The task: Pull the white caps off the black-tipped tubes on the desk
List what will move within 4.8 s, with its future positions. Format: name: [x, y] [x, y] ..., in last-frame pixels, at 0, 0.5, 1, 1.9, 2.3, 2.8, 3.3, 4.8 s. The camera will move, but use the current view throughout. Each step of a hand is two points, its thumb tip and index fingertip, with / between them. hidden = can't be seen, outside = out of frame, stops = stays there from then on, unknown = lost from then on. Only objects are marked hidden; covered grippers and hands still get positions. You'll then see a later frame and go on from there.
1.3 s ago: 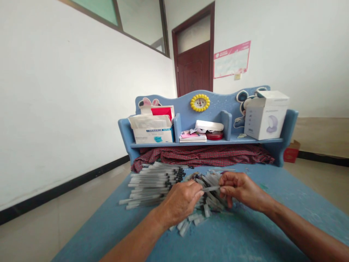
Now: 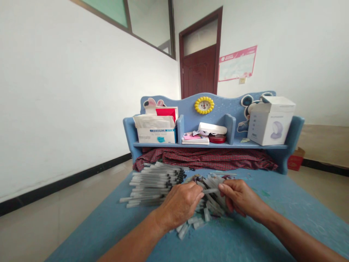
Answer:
translucent black-tipped pen tube: [210, 191] [209, 200] [204, 202] [206, 198] [207, 192] [189, 180] [194, 181] [166, 212]
left hand: [201, 195]/[199, 199] [198, 202]/[194, 213] [193, 206]/[188, 212] [196, 204]/[196, 209] [194, 201]/[195, 204] [179, 186]/[177, 189] [184, 189]/[183, 193] [178, 214]/[164, 228]
right hand: [218, 184]/[223, 198] [217, 201]/[222, 204] [218, 208]/[222, 207] [212, 197]/[221, 207] [219, 190]/[228, 199] [231, 175]/[241, 185] [214, 197]/[221, 202] [252, 189]/[256, 197]

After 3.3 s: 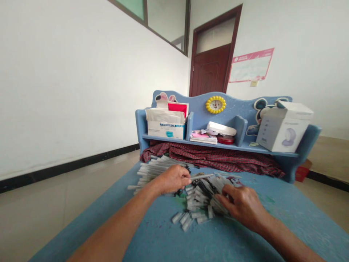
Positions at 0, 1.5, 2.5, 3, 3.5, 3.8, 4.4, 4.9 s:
translucent black-tipped pen tube: [200, 177] [174, 202] hidden hidden hidden hidden hidden hidden
left hand: [190, 183]/[188, 187] [185, 205]/[171, 216] [151, 191]/[152, 192] [146, 191]/[148, 193] [198, 197]/[197, 197] [207, 196]/[206, 195] [208, 201]/[201, 204] [207, 198]/[200, 203]
right hand: [219, 195]/[225, 201] [258, 191]/[262, 200] [215, 216]/[221, 218] [212, 228]/[219, 234] [221, 189]/[228, 206] [227, 190]/[235, 206] [229, 198]/[235, 208] [228, 194]/[233, 203]

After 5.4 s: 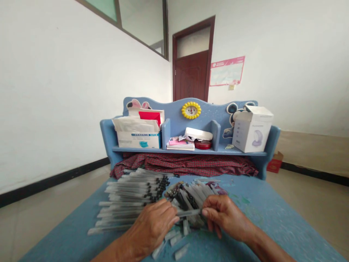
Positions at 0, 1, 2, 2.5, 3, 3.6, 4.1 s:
right hand: [200, 211]/[205, 218] [199, 213]/[205, 218] [201, 208]/[207, 215] [201, 211]/[207, 215] [200, 215]/[205, 211] [201, 219]/[204, 217] [204, 219]/[205, 222]

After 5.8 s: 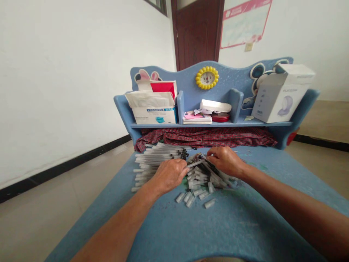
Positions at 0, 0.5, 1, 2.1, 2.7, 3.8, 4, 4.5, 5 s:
translucent black-tipped pen tube: [194, 164] [207, 177] [209, 168] [258, 147] hidden hidden hidden hidden hidden
left hand: [187, 169]/[183, 171] [203, 180]/[196, 183] [198, 173]/[197, 174] [203, 173]/[195, 182] [198, 187]/[195, 187] [200, 184]/[194, 187] [200, 183]/[194, 186] [197, 178]/[191, 183] [197, 178]/[190, 185]
right hand: [209, 157]/[208, 160] [217, 177]/[219, 182] [224, 169]/[228, 173] [270, 155]/[277, 166] [216, 159]/[219, 161] [233, 158]/[233, 156] [234, 159]/[234, 157] [235, 157]/[232, 158] [236, 156]/[232, 159]

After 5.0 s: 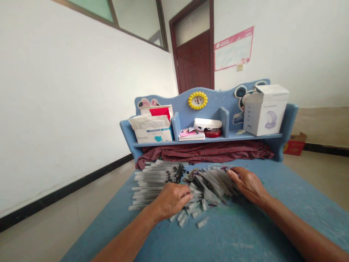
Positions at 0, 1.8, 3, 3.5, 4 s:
left hand: [191, 195]/[185, 202] [156, 168]/[163, 167] [146, 169]/[162, 167] [160, 165]/[164, 166] [164, 174]/[164, 173]

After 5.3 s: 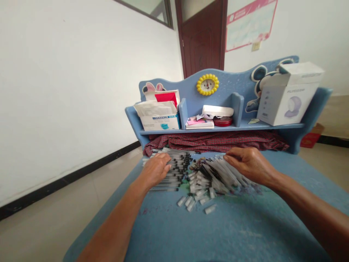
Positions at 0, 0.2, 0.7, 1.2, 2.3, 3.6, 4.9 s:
translucent black-tipped pen tube: hidden hidden hidden [162, 153] [206, 178] [191, 163] hidden
left hand: [170, 166]/[171, 164] [168, 165]/[171, 165] [166, 164]/[169, 162] [167, 163]/[168, 165] [198, 179]/[204, 176] [189, 169]/[190, 166] unknown
right hand: [227, 158]/[226, 164] [225, 162]/[225, 168] [224, 169]/[225, 176] [228, 171]/[231, 179] [215, 182]/[219, 188] [244, 156]/[245, 169] unknown

